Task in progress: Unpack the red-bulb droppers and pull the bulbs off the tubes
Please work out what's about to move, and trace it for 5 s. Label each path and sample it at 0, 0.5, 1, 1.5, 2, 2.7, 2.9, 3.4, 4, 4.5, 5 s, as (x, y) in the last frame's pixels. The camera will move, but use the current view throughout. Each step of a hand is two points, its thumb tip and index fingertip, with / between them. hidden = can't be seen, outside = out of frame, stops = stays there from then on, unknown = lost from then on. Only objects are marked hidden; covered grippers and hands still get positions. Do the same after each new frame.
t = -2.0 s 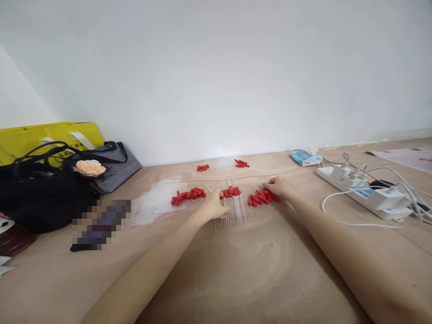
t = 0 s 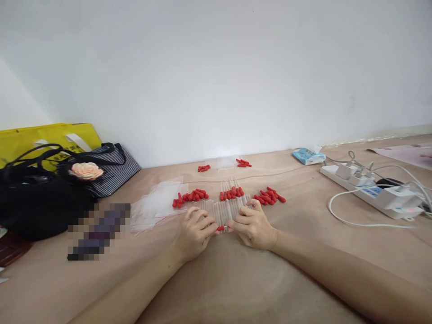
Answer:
red rubber bulb: (220, 229) (197, 214) (173, 196) (176, 201) hidden hidden hidden hidden hidden hidden hidden
clear dropper tube: (229, 229) (230, 213) (235, 206) (229, 215) hidden hidden hidden hidden hidden hidden hidden
red rubber bulb: (221, 196) (221, 196) (221, 196) (221, 196) (221, 196) (211, 193) (213, 216) (218, 226) (217, 231) (189, 207) (180, 189)
clear dropper tube: hidden hidden (221, 185) (221, 185) (221, 185) (222, 186) (226, 213) (228, 226) (228, 229) (239, 203) (248, 205)
left hand: (217, 227)/(216, 231) (196, 215)/(199, 213) (176, 199)/(172, 196) (180, 200)/(178, 197) (220, 194)/(215, 198) (210, 196)/(209, 198) (211, 219)/(213, 220) (218, 227)/(220, 227) (216, 230)/(217, 234) (187, 208)/(193, 203) (184, 191)/(182, 187)
right hand: (231, 227)/(229, 226) (239, 218)/(233, 212) (239, 207)/(231, 208) (231, 218)/(225, 211) (237, 215)/(236, 210) (244, 205)/(242, 194) (236, 216)/(231, 204) (231, 227)/(230, 227) (233, 230)/(234, 230) (245, 205)/(242, 208) (250, 200)/(245, 201)

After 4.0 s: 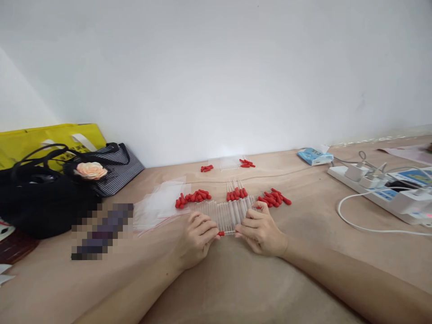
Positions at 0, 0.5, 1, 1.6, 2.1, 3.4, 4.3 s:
red rubber bulb: (220, 234) (191, 208) (183, 190) hidden hidden hidden hidden
clear dropper tube: (231, 232) (243, 205) (252, 207) hidden hidden hidden hidden
red rubber bulb: hidden (228, 196) (228, 196) (228, 196) (236, 189) (233, 240) (267, 196)
clear dropper tube: hidden (228, 186) (228, 186) (228, 186) hidden (224, 241) (210, 210)
left hand: (218, 233)/(220, 237) (190, 210)/(195, 204) (187, 191)/(185, 188) (210, 212)/(211, 208) (241, 189)/(234, 196) (222, 239)/(224, 242) (212, 212)/(217, 212)
right hand: (237, 233)/(238, 233) (249, 207)/(245, 210) (254, 202)/(249, 202) (245, 213)/(248, 207) (258, 198)/(261, 207) (231, 242)/(236, 241) (255, 193)/(251, 196)

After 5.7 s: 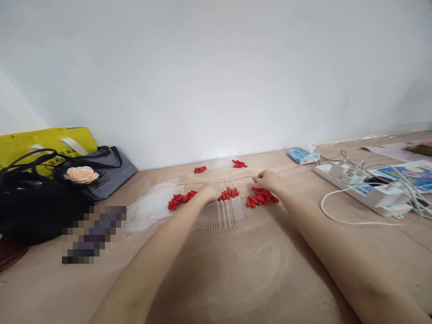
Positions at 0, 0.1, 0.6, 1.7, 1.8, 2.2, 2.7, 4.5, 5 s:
red rubber bulb: (220, 197) (221, 197) (205, 200) (208, 233) (209, 234) (202, 229) (160, 201) hidden hidden
clear dropper tube: hidden hidden (217, 193) (221, 231) (221, 232) (222, 228) (240, 205) hidden hidden
red rubber bulb: hidden hidden hidden (235, 192) (235, 192) (235, 192) (235, 192) (237, 187) (219, 214)
clear dropper tube: hidden hidden hidden (231, 183) (231, 183) (231, 183) (231, 183) hidden (231, 209)
left hand: (220, 196)/(219, 201) (220, 196)/(219, 201) (204, 202)/(204, 204) (207, 231)/(207, 235) (207, 232)/(206, 236) (195, 227)/(199, 229) (166, 201)/(165, 196) (191, 217)/(192, 218) (199, 221)/(203, 209)
right hand: (255, 179)/(257, 184) (254, 179)/(257, 184) (230, 184)/(229, 169) (230, 231)/(229, 230) (230, 231)/(230, 231) (237, 225)/(235, 227) (242, 207)/(238, 206) (232, 181)/(236, 184) (224, 213)/(225, 211)

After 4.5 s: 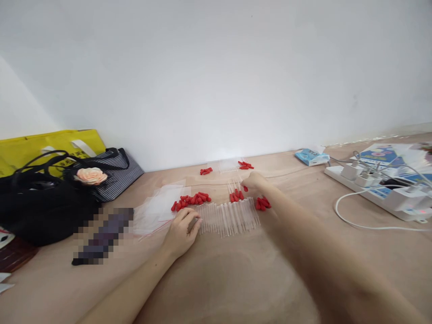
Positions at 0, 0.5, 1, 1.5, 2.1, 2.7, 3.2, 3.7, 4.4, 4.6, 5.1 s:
red rubber bulb: (245, 188) (229, 216) (217, 228) (222, 237) (221, 238) (170, 202) (171, 204) (174, 207) hidden hidden hidden
clear dropper tube: hidden (242, 211) (233, 225) (233, 238) (233, 239) (238, 212) (221, 219) hidden hidden hidden hidden
red rubber bulb: hidden (242, 195) (242, 195) (242, 195) (242, 195) (242, 195) (242, 195) (241, 192) (240, 189) (251, 187) (232, 239)
clear dropper tube: hidden hidden (238, 185) (238, 185) (238, 185) hidden hidden hidden (237, 180) (244, 178) (226, 239)
left hand: (199, 219)/(201, 220) (209, 223)/(212, 211) (218, 229)/(218, 229) (221, 235)/(221, 238) (217, 236)/(218, 240) (176, 205)/(175, 195) (178, 203)/(176, 203) (179, 206)/(179, 204) (184, 209)/(185, 209) (189, 211)/(191, 207) (227, 238)/(230, 238)
right hand: (240, 182)/(244, 186) (235, 215)/(236, 213) (240, 228)/(236, 227) (240, 239)/(240, 241) (243, 241)/(246, 245) (240, 215)/(234, 213) (214, 226)/(220, 222) (228, 200)/(231, 202) (238, 180)/(237, 183) (243, 181)/(236, 180) (238, 239)/(234, 236)

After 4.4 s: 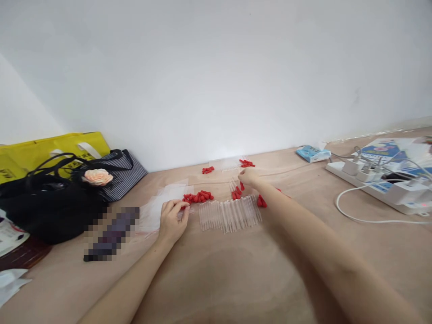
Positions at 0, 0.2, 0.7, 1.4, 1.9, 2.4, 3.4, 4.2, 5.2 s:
red rubber bulb: (242, 186) (252, 184) (234, 233) (239, 233) (248, 220) (268, 188) (273, 178) hidden hidden
clear dropper tube: (238, 178) (245, 176) (228, 234) (230, 234) (209, 209) (207, 212) (205, 212) hidden hidden
red rubber bulb: hidden (243, 189) (243, 189) (243, 189) (243, 189) (243, 189) (243, 189) (243, 189) (235, 223)
clear dropper tube: hidden hidden (237, 181) (237, 181) (237, 181) (237, 181) (237, 181) (237, 181) (226, 224)
left hand: (187, 207)/(189, 206) (192, 209)/(194, 205) (229, 233)/(232, 233) (227, 233)/(228, 235) (205, 215)/(210, 211) (215, 205)/(213, 208) (208, 209)/(206, 205) (204, 215)/(205, 215) (222, 226)/(227, 224)
right hand: (240, 177)/(239, 180) (244, 178)/(238, 177) (240, 233)/(236, 231) (238, 236)/(243, 233) (248, 223)/(246, 219) (271, 195)/(263, 187) (277, 181)/(275, 181) (242, 186)/(244, 184) (241, 226)/(231, 220)

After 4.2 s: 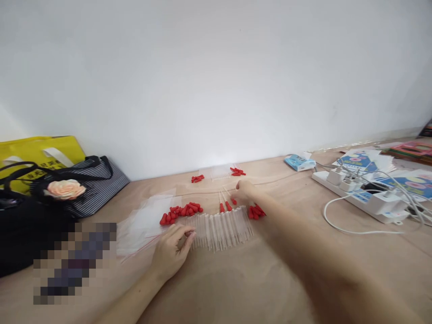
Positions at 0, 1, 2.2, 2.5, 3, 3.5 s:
red rubber bulb: (234, 202) (226, 242) (231, 263) (234, 267) (236, 270) (253, 265)
clear dropper tube: (228, 193) (217, 244) (221, 263) (222, 266) (223, 268) (203, 251)
left hand: (193, 233)/(194, 233) (213, 247)/(218, 244) (215, 258)/(216, 258) (217, 260)/(217, 262) (218, 264)/(217, 265) (202, 250)/(205, 253)
right hand: (233, 197)/(236, 195) (233, 245)/(222, 239) (241, 266)/(243, 269) (242, 272)/(245, 274) (244, 274)/(248, 277) (254, 267)/(259, 271)

